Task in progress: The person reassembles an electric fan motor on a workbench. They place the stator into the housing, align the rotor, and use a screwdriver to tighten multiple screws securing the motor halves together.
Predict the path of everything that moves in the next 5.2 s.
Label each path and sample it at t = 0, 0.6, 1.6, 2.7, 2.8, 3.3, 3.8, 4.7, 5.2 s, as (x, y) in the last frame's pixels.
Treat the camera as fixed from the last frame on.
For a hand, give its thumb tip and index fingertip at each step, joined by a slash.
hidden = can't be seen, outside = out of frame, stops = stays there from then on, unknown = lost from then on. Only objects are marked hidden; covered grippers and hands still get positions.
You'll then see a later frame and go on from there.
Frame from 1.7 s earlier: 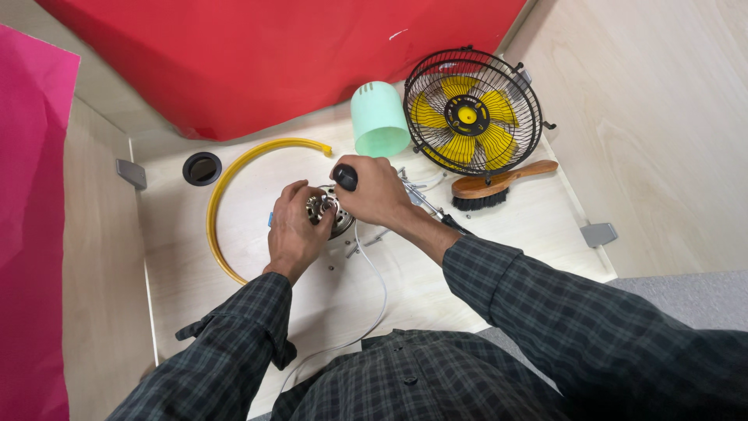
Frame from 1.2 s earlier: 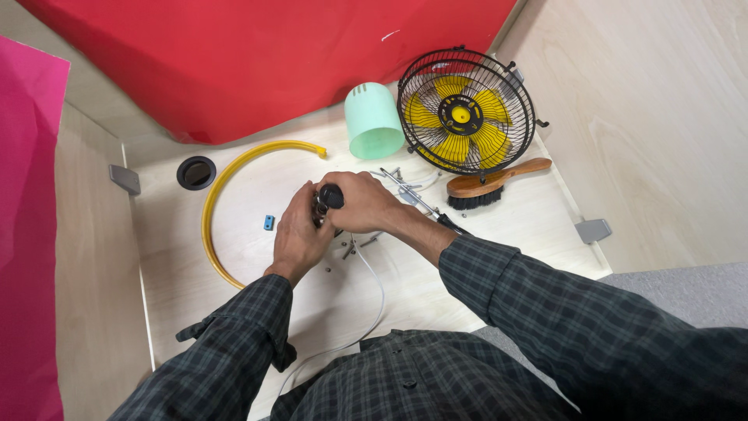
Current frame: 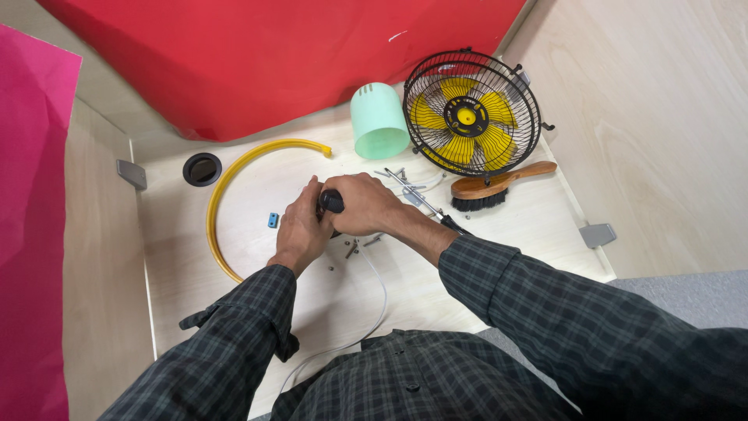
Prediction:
black-handled screwdriver: (331, 202) (329, 203) (374, 154) (342, 148) (339, 148) (329, 143) (316, 146) (313, 135) (312, 135)
left hand: (334, 212)/(321, 181) (331, 208)/(315, 193) (346, 221)/(322, 189) (344, 223)/(327, 197) (344, 221)/(328, 196) (336, 219)/(325, 195) (329, 217)/(321, 190) (331, 227)/(303, 185) (331, 227)/(304, 185)
right hand: (339, 220)/(329, 206) (334, 220)/(327, 195) (347, 137)/(350, 144) (319, 134)/(328, 139) (310, 141)/(330, 132) (305, 136)/(314, 127) (292, 145)/(302, 133) (294, 132)/(301, 113) (293, 133)/(300, 115)

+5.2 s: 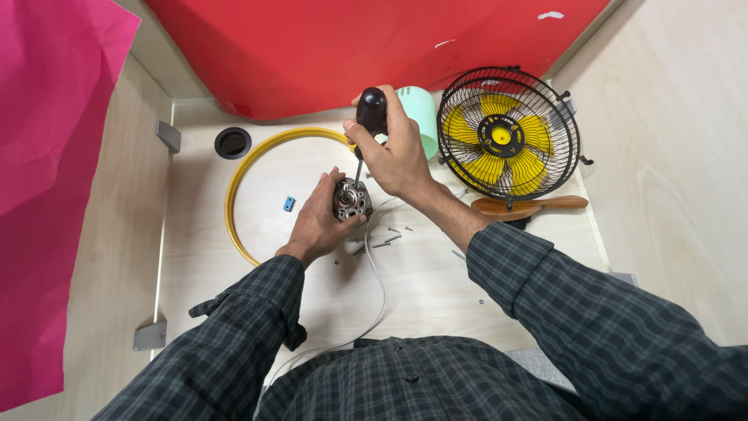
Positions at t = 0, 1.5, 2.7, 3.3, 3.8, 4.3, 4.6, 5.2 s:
black-handled screwdriver: (367, 129) (366, 129) (368, 129) (362, 131) (361, 132) (347, 134) stops
left hand: (362, 222)/(342, 177) (357, 222)/(336, 181) (333, 219)/(336, 198) (325, 221)/(337, 199) (335, 216)/(336, 194) (342, 207)/(333, 197) (342, 202)/(328, 179) (349, 209)/(338, 189)
right hand: (350, 124)/(359, 107) (357, 121)/(362, 104) (354, 122)/(361, 108) (348, 127)/(355, 112) (346, 127)/(355, 112) (335, 132)/(338, 116) (325, 133)/(326, 120) (328, 140)/(329, 126)

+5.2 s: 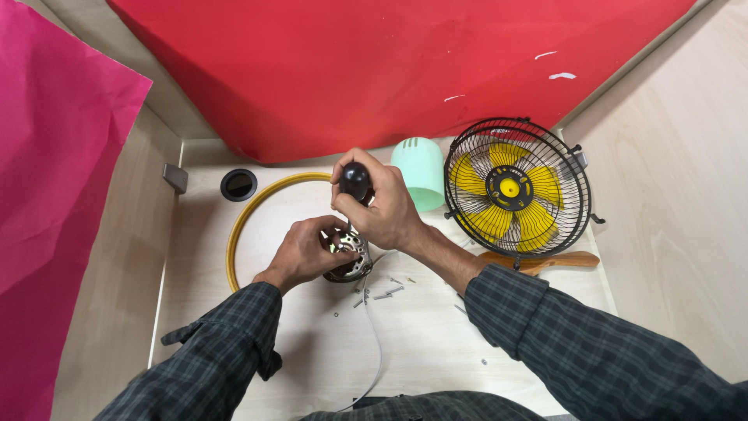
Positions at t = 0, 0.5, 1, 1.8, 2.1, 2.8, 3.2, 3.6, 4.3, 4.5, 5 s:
black-handled screwdriver: (354, 189) (357, 191) (365, 189) (374, 178) (375, 180) (369, 186) (370, 184) (390, 175) (413, 184) (398, 228) (382, 241)
left hand: (355, 258)/(345, 238) (351, 264)/(348, 236) (345, 242)/(347, 232) (351, 243)/(349, 226) (352, 243)/(350, 224) (354, 237)/(352, 227) (354, 238)/(351, 228) (346, 241)/(350, 226) (342, 230)/(342, 227) (353, 236)/(353, 229) (355, 235)/(353, 236)
right hand: (338, 196)/(340, 183) (341, 197)/(342, 186) (349, 195)/(352, 185) (365, 179)/(363, 162) (365, 180)/(362, 166) (358, 186)/(357, 175) (359, 184)/(359, 172) (381, 171)/(381, 159) (383, 168)/(399, 163) (371, 213)/(371, 207) (379, 240)/(378, 234)

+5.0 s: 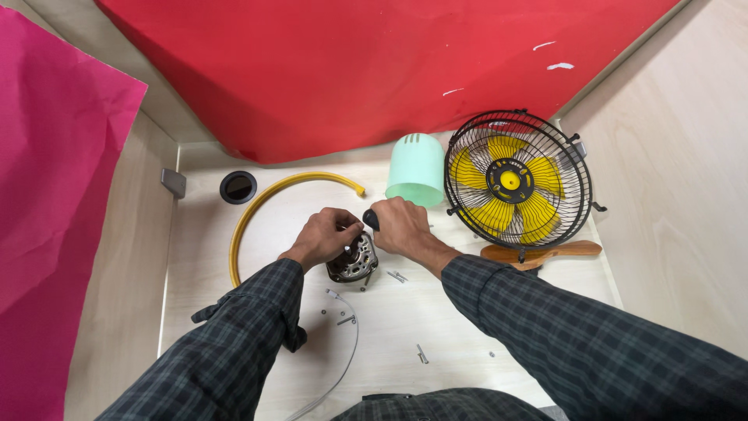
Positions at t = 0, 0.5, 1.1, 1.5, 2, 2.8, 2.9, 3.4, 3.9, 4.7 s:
black-handled screwdriver: (386, 233) (391, 230) (383, 205) (389, 213) (400, 218) (404, 233) stops
left hand: (359, 227)/(356, 228) (359, 225)/(355, 227) (359, 215)/(358, 210) (356, 214)/(354, 213) (350, 231)/(354, 223) (347, 238)/(350, 222) (347, 239)/(350, 221) (347, 239)/(350, 224) (345, 242)/(345, 222) (341, 218)/(348, 215)
right hand: (382, 232)/(381, 226) (382, 232)/(387, 227) (351, 195)/(363, 199) (356, 210)/(368, 205) (360, 211)/(368, 213) (373, 229)/(376, 231) (372, 228)/(378, 230) (369, 227)/(374, 228) (375, 229)/(370, 229) (369, 227)/(367, 224)

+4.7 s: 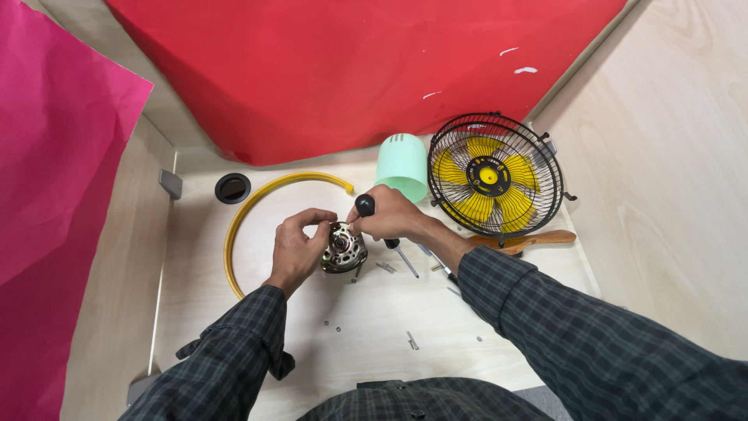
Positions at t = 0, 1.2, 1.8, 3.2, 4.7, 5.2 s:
black-handled screwdriver: (387, 235) (392, 226) (392, 226) (388, 224) (387, 228) (394, 256)
long silver bolt: (340, 223) (355, 212) (352, 215) (356, 222) (349, 202) (349, 202)
left hand: (325, 222)/(332, 218) (344, 213)/(349, 216) (344, 216)/(350, 218) (342, 224)/(347, 218) (351, 281)/(311, 218) (351, 280)/(326, 227)
right hand: (354, 230)/(352, 227) (359, 220)/(362, 215) (356, 218)/(362, 218) (368, 233)/(369, 225) (373, 231)/(358, 216) (366, 258)/(360, 245)

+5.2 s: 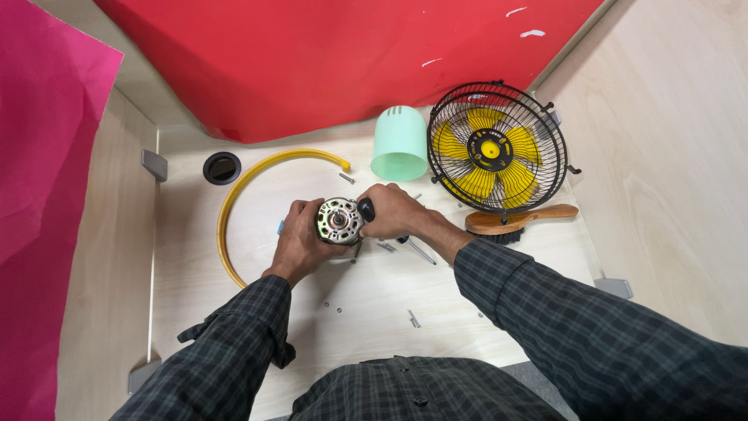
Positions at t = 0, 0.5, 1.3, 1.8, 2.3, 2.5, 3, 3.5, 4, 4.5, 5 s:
black-handled screwdriver: (394, 232) (416, 209) (397, 231) stops
left hand: (350, 256)/(324, 202) (346, 267)/(303, 209) (351, 269)/(306, 206) stops
right hand: (365, 235)/(359, 221) (394, 195)/(399, 197) (385, 260)/(389, 231) (388, 249)/(391, 234) (389, 245)/(393, 234) (389, 245)/(393, 233) (393, 245)/(394, 229) (393, 246)/(396, 228) (390, 248)/(397, 228) (386, 245)/(397, 230) (389, 237)/(395, 229)

